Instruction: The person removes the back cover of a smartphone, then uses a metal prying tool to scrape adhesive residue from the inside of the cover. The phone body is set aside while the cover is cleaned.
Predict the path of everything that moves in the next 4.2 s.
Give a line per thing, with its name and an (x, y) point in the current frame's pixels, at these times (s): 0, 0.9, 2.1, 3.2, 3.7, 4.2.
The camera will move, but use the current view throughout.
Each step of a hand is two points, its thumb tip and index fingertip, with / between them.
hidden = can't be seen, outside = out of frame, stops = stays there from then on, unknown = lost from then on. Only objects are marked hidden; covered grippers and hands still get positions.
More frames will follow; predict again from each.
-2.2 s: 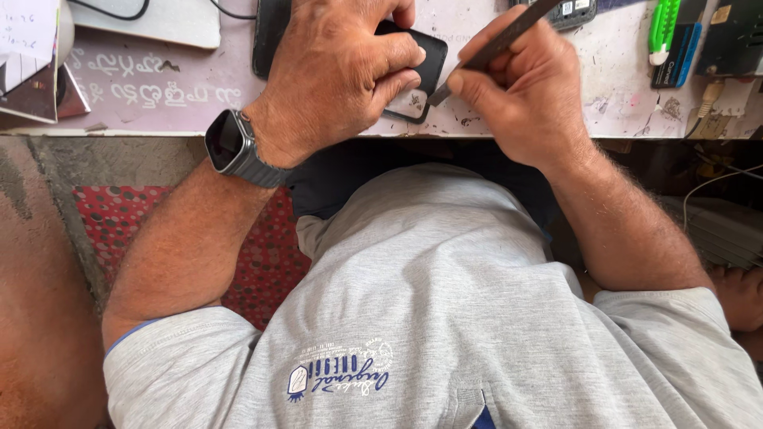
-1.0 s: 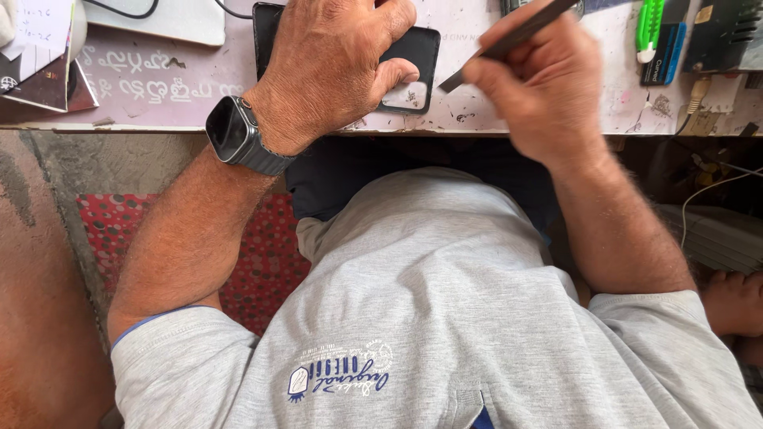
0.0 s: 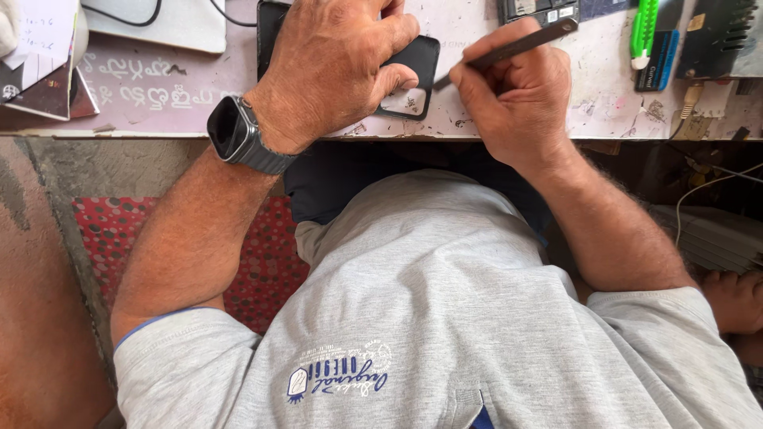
flat metal scraping blade: (508, 51) (488, 39) (485, 43) (508, 28) (521, 12) (634, 40)
left hand: (413, 85)/(406, 35) (413, 82)/(406, 35) (412, 83)/(409, 35) (412, 86)/(411, 36) (411, 88)/(410, 37) (414, 23)/(401, 19)
right hand: (456, 65)/(477, 58) (453, 62)/(471, 46) (454, 69)/(468, 50) (465, 47)/(484, 35) (473, 24)/(495, 17) (559, 33)/(594, 23)

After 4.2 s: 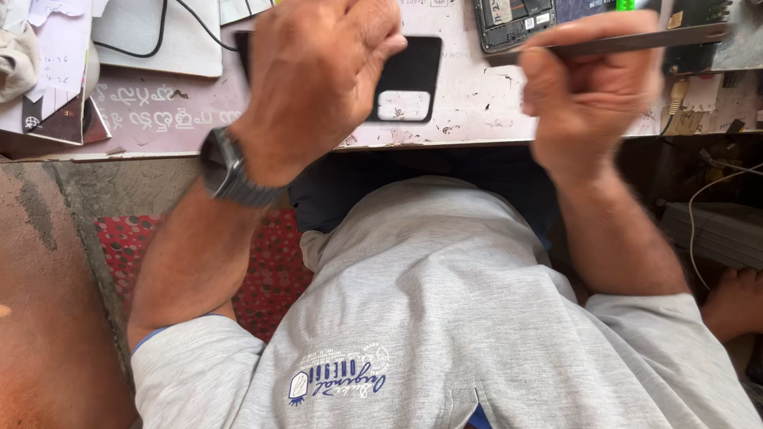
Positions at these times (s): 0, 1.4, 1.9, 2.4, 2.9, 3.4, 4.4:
black phone back cover: (370, 77) (335, 49) (382, 73) (373, 91) (368, 82) (363, 92) (356, 109)
flat metal scraping blade: (608, 45) hidden (542, 57) (526, 14) (491, 46) (526, 30) (524, 47)
left hand: (393, 41)/(380, 38) (314, 10)/(309, 30) (364, 32)/(362, 49) (394, 75)/(375, 52) (389, 82)/(372, 54) (385, 83)/(380, 54) (393, 84)/(416, 55)
right hand: (535, 42)/(568, 31) (384, 221)/(376, 211) (512, 79)/(501, 87) (488, 22)/(489, 24) (447, 77)/(465, 62) (476, 52)/(487, 43) (469, 67)/(481, 67)

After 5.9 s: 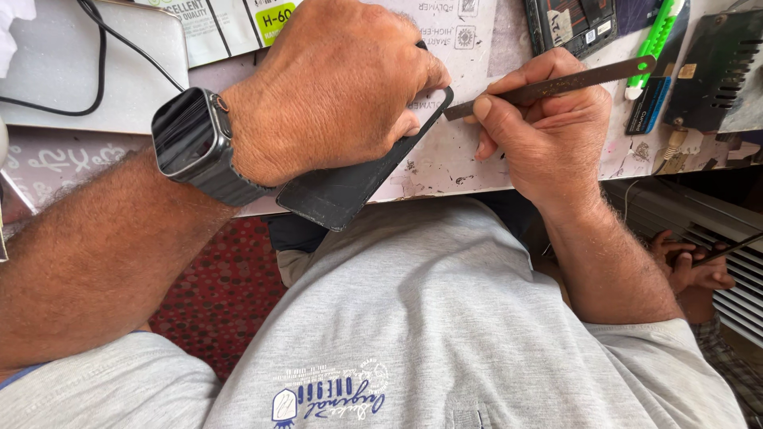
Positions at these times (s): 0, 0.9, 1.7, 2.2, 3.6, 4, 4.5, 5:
black phone back cover: (367, 143) (368, 141) (372, 139) (369, 137) (355, 133) stops
flat metal scraping blade: (551, 87) (538, 116) (522, 122) (513, 128) (498, 101) (522, 80) (506, 96) (516, 86)
left hand: (417, 125)/(435, 83) (413, 100)/(445, 67) (407, 103)/(434, 71) (408, 99)/(426, 66) (393, 92)/(425, 58) (390, 97)/(424, 57) (391, 95)/(425, 55) (393, 91)/(425, 56)
right hand: (485, 95)/(501, 94) (459, 110)/(474, 108) (442, 108)/(465, 108) (445, 105)/(463, 105) (436, 89)/(456, 90) (443, 78)/(464, 76) (436, 86)/(456, 88) (438, 86)/(459, 91)

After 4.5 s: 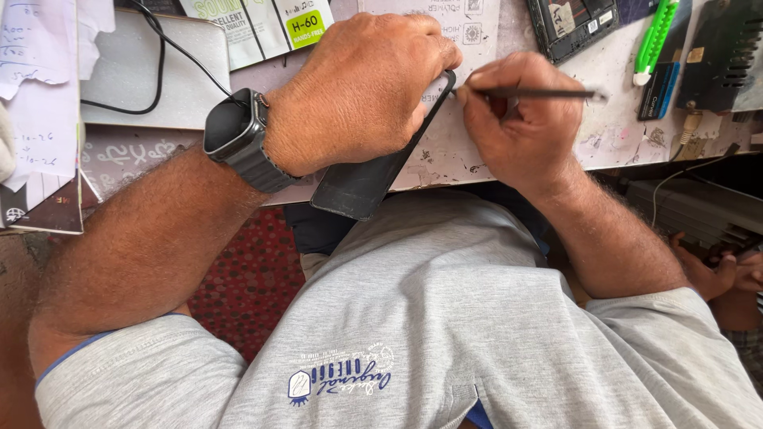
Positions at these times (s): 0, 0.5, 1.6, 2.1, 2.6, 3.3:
black phone back cover: (383, 133) (383, 133) (382, 126) (380, 125) (382, 124) (381, 117)
flat metal scraping blade: (529, 93) (539, 82) (440, 124) (495, 177) (471, 85) (471, 71)
left hand: (417, 97)/(450, 58) (419, 93)/(450, 58) (415, 91)/(446, 9) (412, 90)/(447, 2) (422, 94)/(448, 4) (412, 88)/(426, 21)
right hand: (460, 87)/(480, 87) (462, 88)/(483, 90) (458, 98)/(454, 86) (468, 158)/(497, 149) (445, 87)/(468, 92) (461, 66)/(471, 72)

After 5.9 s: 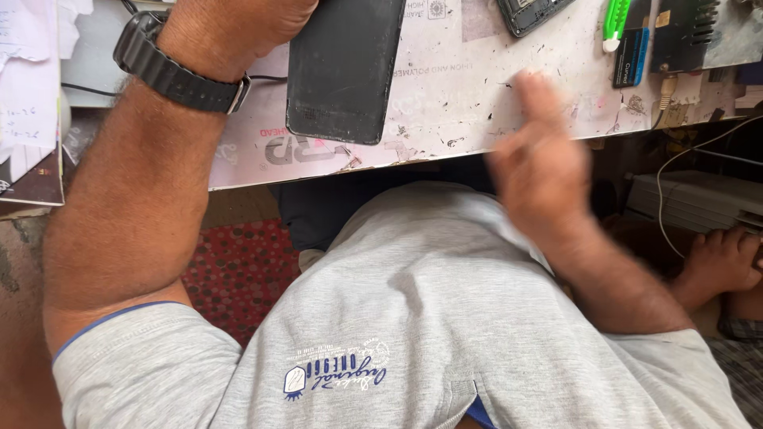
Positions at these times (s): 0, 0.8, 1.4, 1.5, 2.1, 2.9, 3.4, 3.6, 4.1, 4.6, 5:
flat metal scraping blade: hidden hidden (518, 23) (521, 16) outside outside outside (523, 6) (529, 6) (520, 17) (526, 12)
right hand: (503, 147)/(486, 165) (478, 183)/(470, 210) (462, 53)/(471, 45) (464, 45)/(473, 42) (470, 23)/(486, 8) (457, 27)/(473, 17) (462, 24)/(480, 21) (458, 30)/(476, 28) (459, 31)/(478, 23) (456, 37)/(473, 30) (460, 35)/(477, 30)

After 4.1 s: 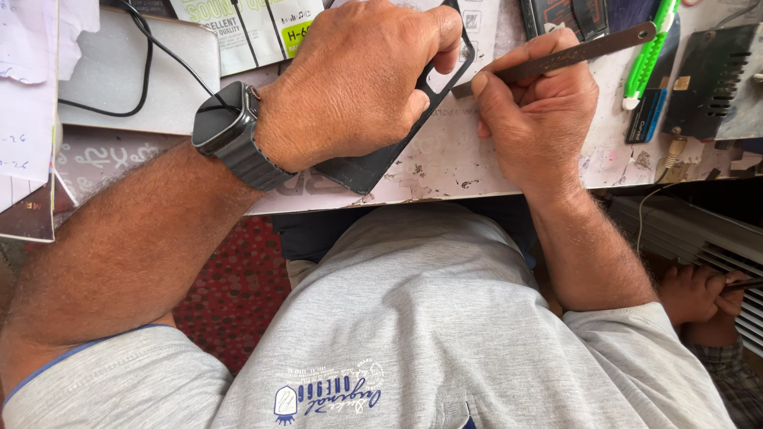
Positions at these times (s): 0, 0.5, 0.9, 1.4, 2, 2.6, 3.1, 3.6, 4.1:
flat metal scraping blade: (554, 61) (544, 70) (550, 65) (535, 76) (539, 80) (524, 91) (531, 89) (528, 88) (535, 88)
left hand: (415, 84)/(438, 62) (415, 84)/(440, 60) (415, 87)/(441, 63) (416, 85)/(441, 63) (419, 85)/(443, 61) (421, 85)/(445, 60) (421, 81)/(446, 60) (433, 87)/(447, 60) (436, 85)/(448, 60)
right hand: (480, 73)/(501, 69) (476, 78)/(495, 76) (480, 77)/(499, 76) (470, 86)/(491, 85) (469, 86)/(488, 88) (458, 101)/(478, 104) (461, 93)/(482, 100) stops

